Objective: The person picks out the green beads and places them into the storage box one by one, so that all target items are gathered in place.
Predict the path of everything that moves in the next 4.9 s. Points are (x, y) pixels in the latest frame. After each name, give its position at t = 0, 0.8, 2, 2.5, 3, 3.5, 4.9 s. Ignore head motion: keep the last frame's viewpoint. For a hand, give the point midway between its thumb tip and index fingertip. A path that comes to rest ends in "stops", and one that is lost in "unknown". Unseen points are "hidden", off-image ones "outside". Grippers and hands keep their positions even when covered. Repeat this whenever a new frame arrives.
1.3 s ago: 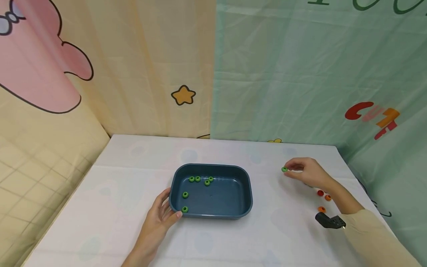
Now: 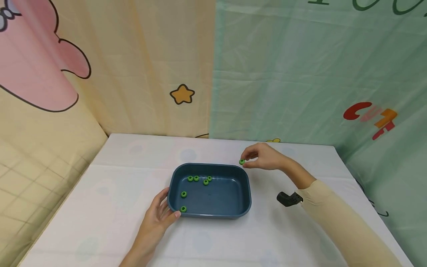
green bead: (242, 162) (221, 162) (222, 180) stops
right hand: (242, 165) (220, 166) (245, 163) (266, 161) (286, 165) (303, 171) (309, 183)

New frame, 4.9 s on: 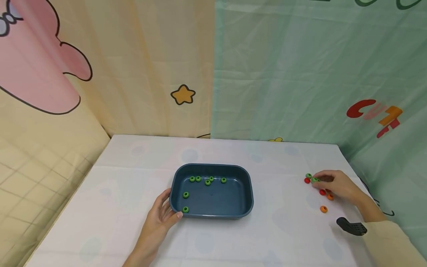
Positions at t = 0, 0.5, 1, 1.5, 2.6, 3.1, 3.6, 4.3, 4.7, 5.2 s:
green bead: (314, 179) (307, 172) (293, 167) (279, 163) (245, 160) (230, 160) (214, 161) (203, 178) stops
right hand: (313, 182) (305, 174) (291, 170) (278, 167) (243, 163) (228, 164) (212, 165) (201, 167) (210, 165) (223, 164)

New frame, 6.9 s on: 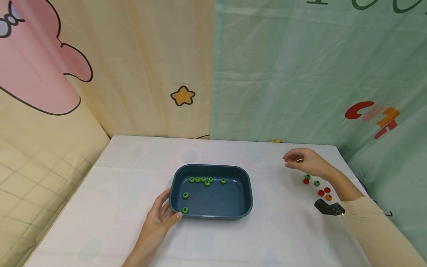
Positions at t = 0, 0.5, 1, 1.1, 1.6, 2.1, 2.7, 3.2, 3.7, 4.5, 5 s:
green bead: (317, 183) (317, 183) (317, 183) (317, 183) (317, 182) (316, 177) (305, 170) (293, 168) (283, 167) (261, 162) (249, 162)
right hand: (284, 163) (298, 166) (312, 176) (314, 179) (314, 185) (315, 181) (304, 173) (292, 171) (280, 169) (259, 165) (247, 166)

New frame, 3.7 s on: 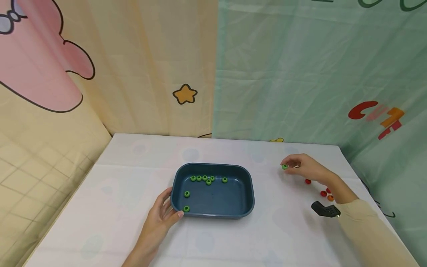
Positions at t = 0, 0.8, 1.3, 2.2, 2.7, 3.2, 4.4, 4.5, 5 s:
green bead: (285, 167) (263, 162) (251, 161) (226, 162) (219, 164) (236, 211) stops
right hand: (282, 169) (261, 165) (249, 165) (224, 166) (217, 167) (224, 166) (268, 165) (270, 165) (284, 164)

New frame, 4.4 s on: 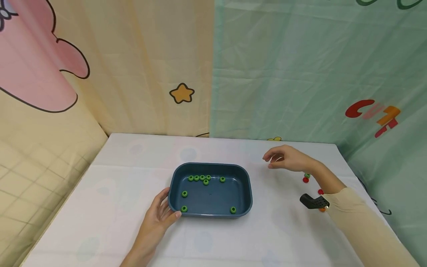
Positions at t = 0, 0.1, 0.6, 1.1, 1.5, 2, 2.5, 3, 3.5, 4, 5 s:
green bead: (307, 175) (307, 175) (307, 175) (307, 175) (307, 175) (308, 175) (309, 174) (305, 168) (295, 165) (283, 164) (257, 161)
right hand: (266, 164) (268, 164) (282, 163) (298, 165) (306, 172) (306, 178) (306, 177) (303, 171) (293, 168) (281, 168) (255, 165)

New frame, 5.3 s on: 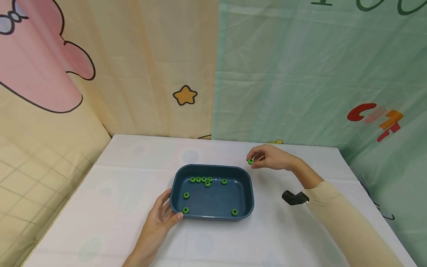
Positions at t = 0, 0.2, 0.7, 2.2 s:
green bead: (250, 161) (243, 161) (226, 163) (217, 210)
right hand: (248, 165) (241, 165) (225, 166) (227, 165)

